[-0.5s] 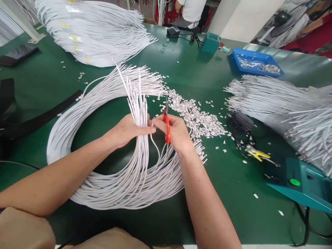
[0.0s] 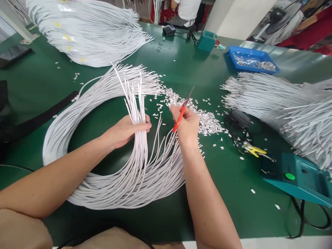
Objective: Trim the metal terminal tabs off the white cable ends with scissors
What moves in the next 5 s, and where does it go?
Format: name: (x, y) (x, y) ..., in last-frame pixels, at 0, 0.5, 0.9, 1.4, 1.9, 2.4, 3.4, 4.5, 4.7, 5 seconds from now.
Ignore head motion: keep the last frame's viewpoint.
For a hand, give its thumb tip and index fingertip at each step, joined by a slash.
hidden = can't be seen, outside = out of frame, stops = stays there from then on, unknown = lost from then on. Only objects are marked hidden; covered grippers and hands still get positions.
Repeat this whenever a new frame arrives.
red-handled scissors: (182, 112) (161, 126) (173, 116) (167, 117) (166, 119) (167, 117) (163, 122) (162, 126) (161, 126) (167, 124)
left hand: (153, 125)/(150, 123) (150, 120)/(147, 119) (151, 120)/(141, 120) (152, 124)/(144, 122) (150, 122)/(151, 109) (150, 124)/(153, 111) (149, 121)/(151, 110) (151, 122)/(143, 118) stops
right hand: (171, 105)/(171, 114) (153, 127)/(160, 133) (157, 114)/(162, 122) (152, 115)/(155, 123) (152, 121)/(151, 118) (154, 117)/(155, 118) (166, 118)/(168, 127) (156, 127)/(166, 134) (157, 127)/(167, 134) (158, 123)/(161, 126)

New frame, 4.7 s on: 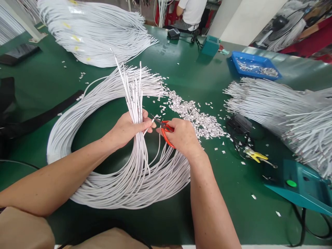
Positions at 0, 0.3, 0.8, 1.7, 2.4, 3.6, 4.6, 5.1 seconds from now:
red-handled scissors: (164, 128) (171, 127) (171, 121) (169, 121) (171, 121) (182, 116) (170, 126) (165, 129)
left hand: (154, 122)/(145, 119) (155, 125)/(145, 120) (156, 128)/(146, 120) (155, 128)/(147, 121) (156, 128)/(146, 122) (156, 129)/(155, 121) (155, 127)/(141, 124) (154, 127)/(141, 124)
right hand: (160, 129)/(169, 136) (161, 125)/(165, 128) (159, 119)/(156, 118) (157, 119)/(156, 119) (158, 118)/(156, 116) (170, 111)/(171, 113) (160, 122)/(165, 129) (162, 127)/(171, 135)

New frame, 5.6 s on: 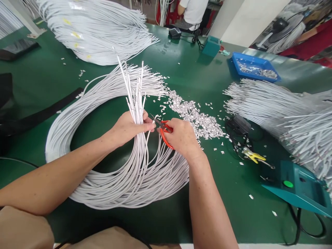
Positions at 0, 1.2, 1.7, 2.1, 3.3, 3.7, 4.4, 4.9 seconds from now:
red-handled scissors: (163, 129) (168, 120) (161, 123) (177, 116) (164, 128) (164, 127) (175, 120) (166, 121)
left hand: (155, 126)/(141, 122) (156, 127)/(143, 123) (152, 124)/(141, 123) (153, 120)/(147, 117) (153, 122)/(146, 118) (153, 121)/(147, 118) (155, 123)/(145, 123) (152, 120)/(140, 118)
right hand: (162, 128)/(169, 136) (156, 121)/(160, 125) (154, 124)/(159, 128) (165, 112)/(164, 115) (159, 129)/(169, 136) (160, 128)/(170, 136) (161, 118)/(159, 115) (154, 121)/(156, 121)

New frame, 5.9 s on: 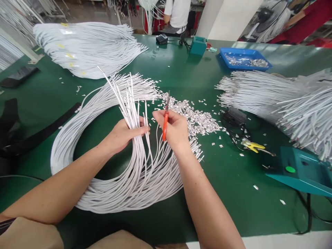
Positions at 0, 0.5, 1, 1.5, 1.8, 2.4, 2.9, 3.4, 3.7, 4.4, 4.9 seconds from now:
red-handled scissors: (166, 118) (153, 129) (158, 122) (156, 130) (156, 130) (157, 130) (156, 130) (162, 121) (162, 121) (161, 122) (164, 119)
left hand: (149, 129)/(147, 125) (143, 120)/(132, 121) (147, 130)/(137, 126) (147, 127)/(136, 124) (146, 128)/(136, 124) (146, 125)/(136, 123) (145, 124)/(136, 124) (146, 127)/(137, 126) stops
right hand: (154, 115)/(154, 118) (142, 132)/(145, 132) (145, 121)/(146, 125) (151, 129)/(160, 135) (154, 129)/(159, 136) (159, 129)/(162, 135) (157, 129)/(164, 136) (149, 122)/(145, 120) (148, 123)/(147, 123) (148, 124)/(147, 125) (153, 118)/(155, 122)

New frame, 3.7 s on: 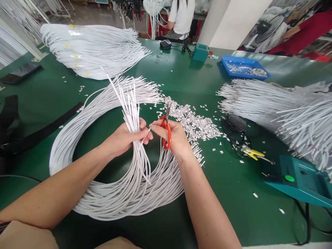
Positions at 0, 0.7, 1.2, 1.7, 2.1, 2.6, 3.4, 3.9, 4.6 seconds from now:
red-handled scissors: (166, 126) (164, 126) (167, 124) (162, 131) (161, 134) (163, 134) (176, 118) (164, 128) (170, 140)
coiled bundle of white cables: (139, 159) (140, 159) (138, 156) (138, 156) (138, 157) (138, 158) (140, 156) (139, 159) (140, 169)
left hand: (150, 131)/(141, 130) (151, 132)/(143, 130) (151, 133)/(141, 129) (150, 132)/(151, 122) (151, 132)/(150, 124) (151, 134)/(149, 126) (150, 132)/(152, 125) (151, 134)/(150, 130) (155, 145)/(143, 140)
right hand: (152, 127)/(151, 127) (152, 129)/(151, 129) (157, 123)/(158, 127) (158, 131)/(162, 137) (164, 133)/(165, 137) (171, 133)/(169, 139) (176, 120)/(174, 125) (151, 128)/(152, 131) (157, 135)/(155, 141)

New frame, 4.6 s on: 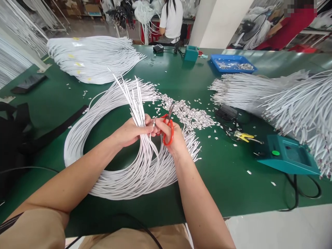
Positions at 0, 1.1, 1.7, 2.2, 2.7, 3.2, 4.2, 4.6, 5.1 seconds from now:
red-handled scissors: (168, 124) (160, 130) (164, 129) (171, 125) (165, 129) (172, 124) (171, 124) (167, 126) (159, 132)
left hand: (156, 129)/(145, 127) (153, 126)/(145, 121) (153, 124)/(147, 122) (155, 127)/(148, 125) (155, 129)/(145, 124) (155, 131)/(152, 124) (158, 130)/(156, 132) (156, 127)/(150, 122) (154, 128)/(152, 124)
right hand: (157, 120)/(156, 126) (158, 130)/(161, 135) (160, 128)/(163, 134) (158, 124)/(155, 121) (154, 125)/(157, 129) (164, 119)/(163, 121) (160, 119)/(162, 130) (158, 123)/(158, 127) (157, 130)/(162, 137)

